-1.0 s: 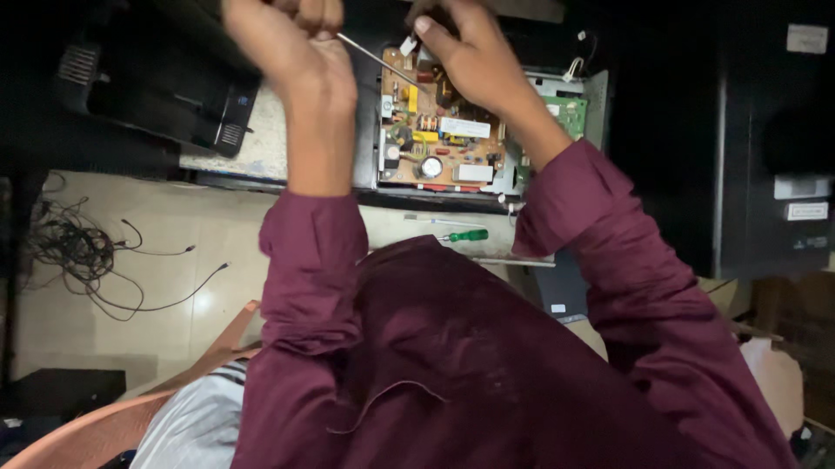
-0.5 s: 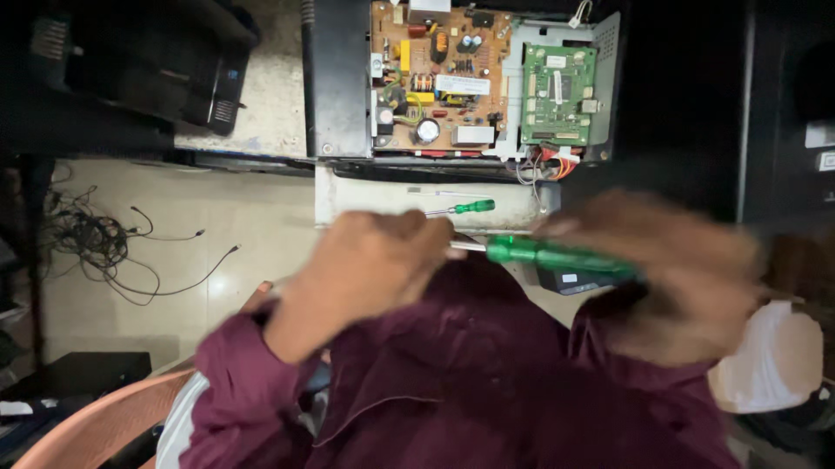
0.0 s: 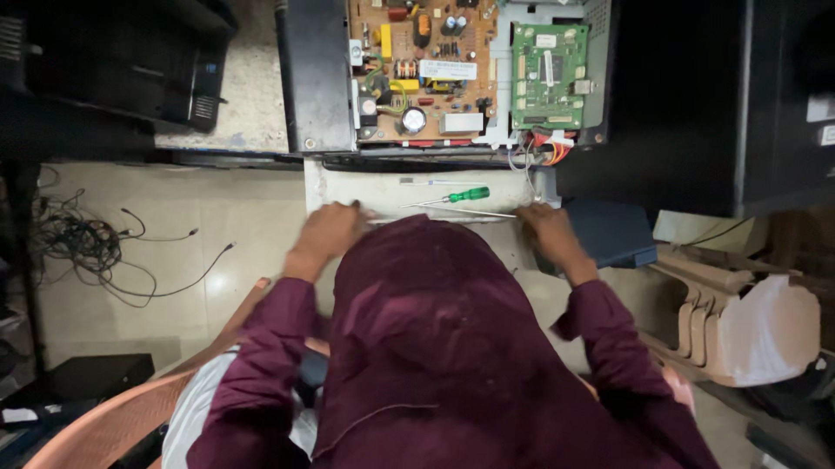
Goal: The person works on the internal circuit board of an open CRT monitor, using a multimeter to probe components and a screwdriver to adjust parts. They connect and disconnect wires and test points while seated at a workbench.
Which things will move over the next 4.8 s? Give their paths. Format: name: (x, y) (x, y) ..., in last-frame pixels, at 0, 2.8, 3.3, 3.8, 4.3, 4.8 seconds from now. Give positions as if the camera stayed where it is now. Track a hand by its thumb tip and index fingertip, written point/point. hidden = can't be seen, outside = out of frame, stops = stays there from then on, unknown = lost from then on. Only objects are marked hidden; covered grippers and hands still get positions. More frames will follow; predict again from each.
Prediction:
green-handled screwdriver: (506, 215) (439, 201) stops
left hand: (375, 217)/(359, 216) (308, 58)/(303, 61) (307, 58)/(301, 64) (308, 59)/(302, 66) (314, 63)/(310, 69) (307, 63)/(302, 69)

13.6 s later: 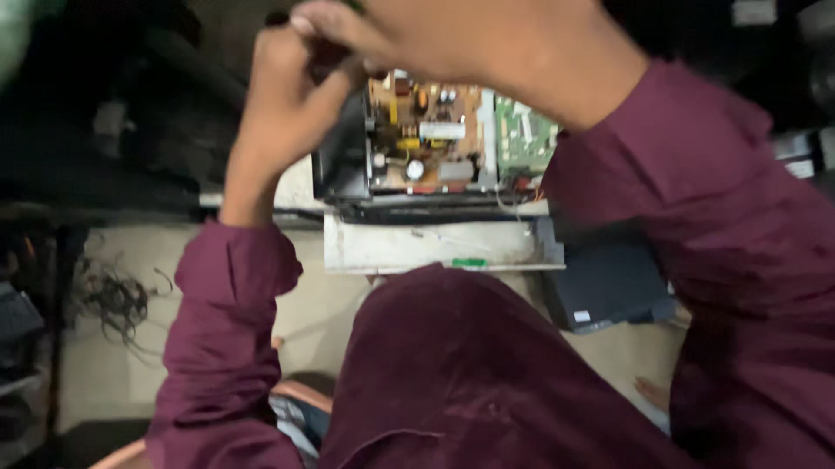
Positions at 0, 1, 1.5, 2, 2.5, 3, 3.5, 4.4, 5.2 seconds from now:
green-handled screwdriver: (352, 5) (350, 8) (360, 25) (363, 28) (370, 31) (374, 41) (382, 37) (381, 49) (597, 95)
left hand: (355, 56)/(356, 42) (366, 71)/(365, 53) (372, 73)/(367, 43) (374, 77)/(372, 24) (375, 76)/(364, 43) (374, 101)/(367, 64) (366, 135)/(367, 113) (368, 128)/(365, 108) (369, 113)/(364, 93)
right hand: (326, 30)/outside (334, 45)/outside (355, 54)/outside (359, 56)/outside (365, 54)/outside (386, 68)/outside (366, 66)/outside (371, 43)/outside (641, 84)/(695, 24)

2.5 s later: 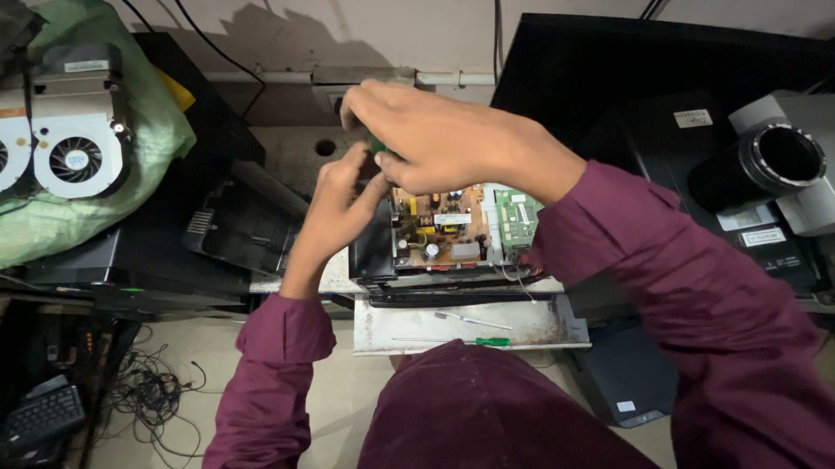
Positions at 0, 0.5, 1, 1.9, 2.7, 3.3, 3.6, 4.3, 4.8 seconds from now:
green-handled screwdriver: (377, 146) (380, 152) (384, 149) (385, 156) (527, 172) (571, 317) (544, 326) (525, 315) (522, 314)
left hand: (386, 175)/(378, 153) (387, 193)/(381, 168) (384, 219)/(384, 203) (385, 214)/(382, 200) (384, 202)/(380, 188) (315, 266)/(315, 263) (310, 255)/(305, 256) (312, 243)/(304, 238) (308, 232)/(304, 224)
right hand: (374, 160)/(355, 117) (389, 167)/(364, 123) (374, 167)/(356, 119) (378, 153)/(380, 107) (555, 163)/(577, 125) (573, 324)/(580, 289) (539, 332)/(549, 298) (522, 326)/(531, 292) (519, 326)/(526, 293)

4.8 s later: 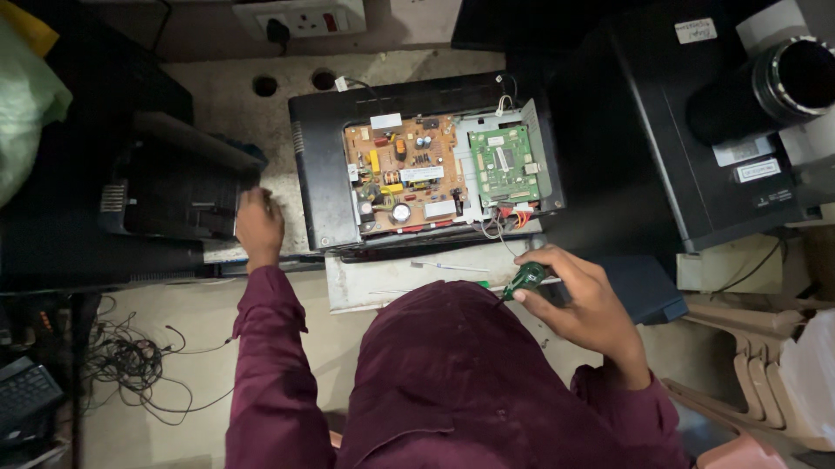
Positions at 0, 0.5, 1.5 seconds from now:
green-handled screwdriver: (517, 285) (518, 286) (578, 187)
left hand: (274, 201)/(268, 192) (364, 173)/(368, 155) (350, 231)/(348, 224)
right hand: (514, 299)/(520, 263) (516, 301)/(519, 266) (621, 179)/(643, 166)

